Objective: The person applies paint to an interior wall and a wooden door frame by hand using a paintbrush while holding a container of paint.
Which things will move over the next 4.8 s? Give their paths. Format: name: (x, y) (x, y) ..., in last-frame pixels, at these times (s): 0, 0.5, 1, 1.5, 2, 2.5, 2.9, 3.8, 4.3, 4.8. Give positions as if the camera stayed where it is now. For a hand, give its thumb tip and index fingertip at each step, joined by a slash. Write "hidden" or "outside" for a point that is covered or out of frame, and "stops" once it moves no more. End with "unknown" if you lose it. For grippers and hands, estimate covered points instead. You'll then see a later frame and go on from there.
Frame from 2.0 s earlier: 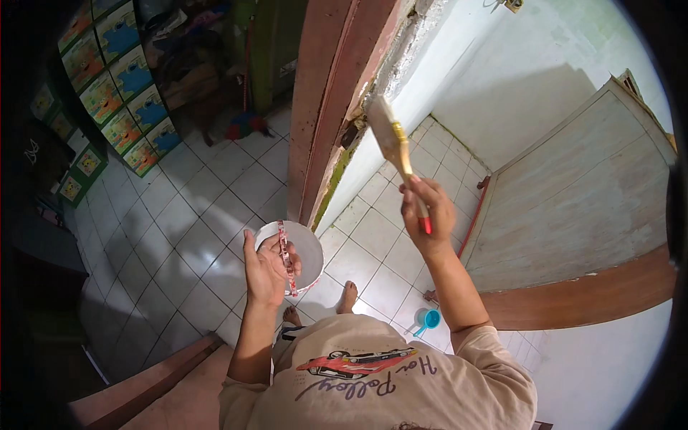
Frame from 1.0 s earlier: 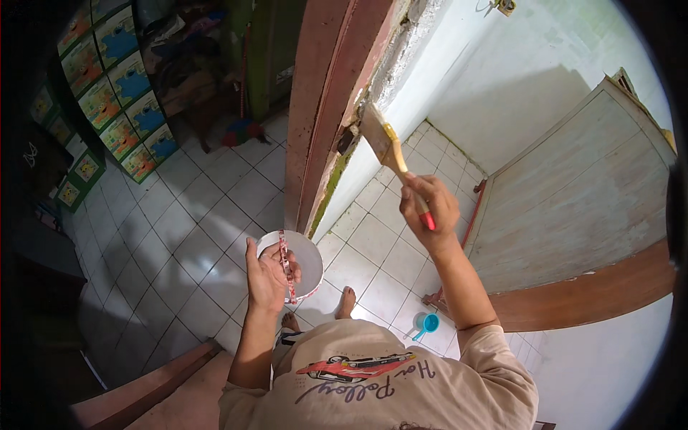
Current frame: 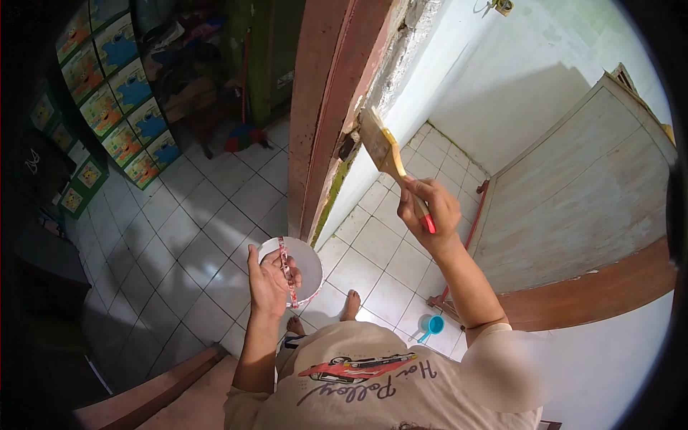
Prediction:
wooden paintbrush with red tip: (394, 167) (432, 116) (507, 2) hidden hidden hidden hidden hidden hidden hidden
small white paint bucket: (289, 271) (291, 270) (291, 277) (293, 277) (289, 276) (286, 274) (284, 275) (262, 283) (260, 285) (272, 282)
left hand: (248, 246)/(287, 255) (250, 244)/(289, 252) (251, 245)/(288, 257) (253, 244)/(290, 254) (251, 242)/(287, 253) (249, 239)/(284, 251) (246, 238)/(281, 251) (218, 265)/(255, 269) (220, 259)/(251, 266) (234, 252)/(264, 264)
right hand: (405, 190)/(411, 181) (447, 127)/(452, 120) outside unknown

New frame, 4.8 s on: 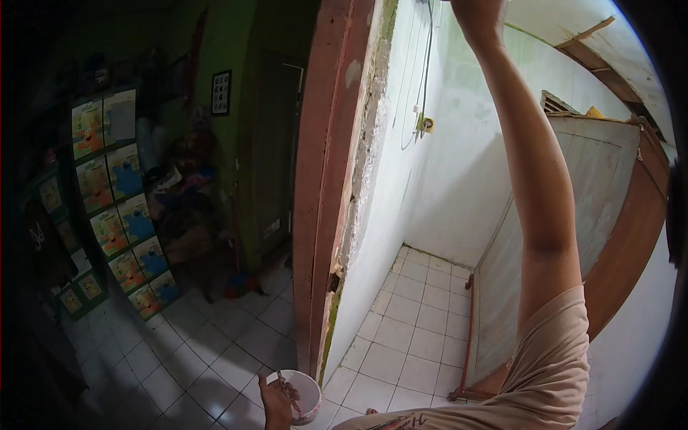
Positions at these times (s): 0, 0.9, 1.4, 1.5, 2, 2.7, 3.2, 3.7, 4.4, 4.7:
wooden paintbrush with red tip: hidden outside outside outside (413, 7) (418, 8) outside outside outside outside
small white paint bucket: (292, 397) (278, 390) (283, 391) (284, 392) (283, 403) (280, 406) (281, 405) (273, 404) (270, 404) (269, 408)
left hand: (255, 374)/(283, 383) (248, 372)/(271, 377) (264, 377)/(284, 381) (256, 375)/(279, 379) (253, 379)/(276, 385) (249, 381)/(274, 388) (250, 383)/(273, 389) (243, 387)/(269, 391) (239, 386)/(262, 395) (236, 385)/(261, 393)
right hand: outside outside outside outside outside/(422, 5) outside/(430, 13) outside outside outside outside

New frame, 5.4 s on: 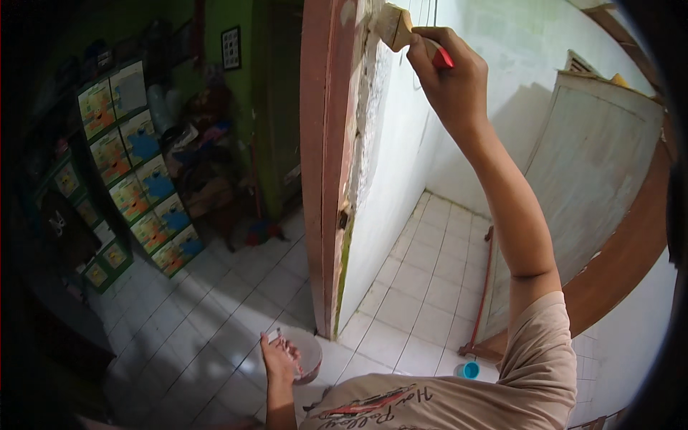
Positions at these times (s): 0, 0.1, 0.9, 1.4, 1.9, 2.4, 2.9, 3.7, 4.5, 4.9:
wooden paintbrush with red tip: (407, 35) (410, 78) (382, 228) (358, 255) (359, 249) (357, 266) (354, 287) (390, 329) (395, 354) (389, 351)
small white paint bucket: (294, 355) (297, 354) (323, 349) (312, 340) (304, 331) (306, 333) (306, 336) (326, 348) (332, 363) (336, 361)
left hand: (259, 333)/(284, 340) (262, 333)/(287, 340) (292, 324)/(314, 334) (284, 313)/(305, 325) (280, 306)/(302, 319) (285, 307)/(305, 321) (286, 312)/(305, 325) (317, 338)/(324, 348) (334, 362)/(332, 364) (335, 359)/(334, 362)
right hand: (413, 43)/(421, 39) (416, 83)/(420, 75) (386, 246)/(391, 234) (362, 277)/(366, 266) (361, 274)/(365, 263) (360, 282)/(362, 273) (356, 300)/(359, 293) (395, 332)/(395, 331) (402, 355)/(401, 356) (396, 352)/(395, 354)

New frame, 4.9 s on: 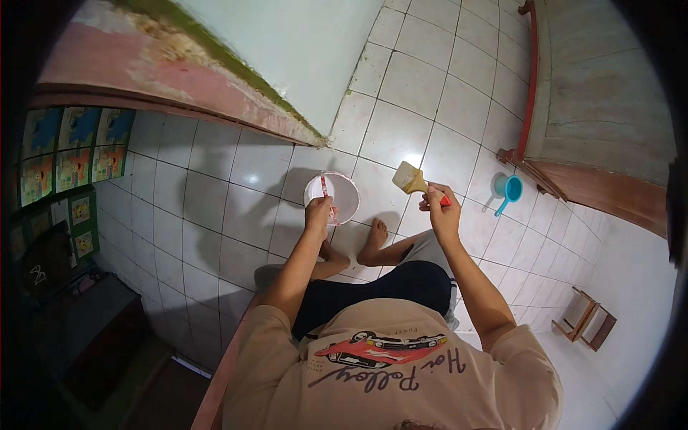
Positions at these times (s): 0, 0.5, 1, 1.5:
wooden paintbrush with red tip: (418, 184) (377, 164) (346, 170) (334, 165)
small white paint bucket: (331, 199) (341, 180) stops
left hand: (329, 196)/(329, 199) (339, 178)/(340, 178) (336, 174)/(338, 174) (317, 179)/(318, 178)
right hand: (431, 189)/(428, 187) (386, 164)/(383, 162) (346, 173)/(351, 172) (337, 173)/(336, 169)

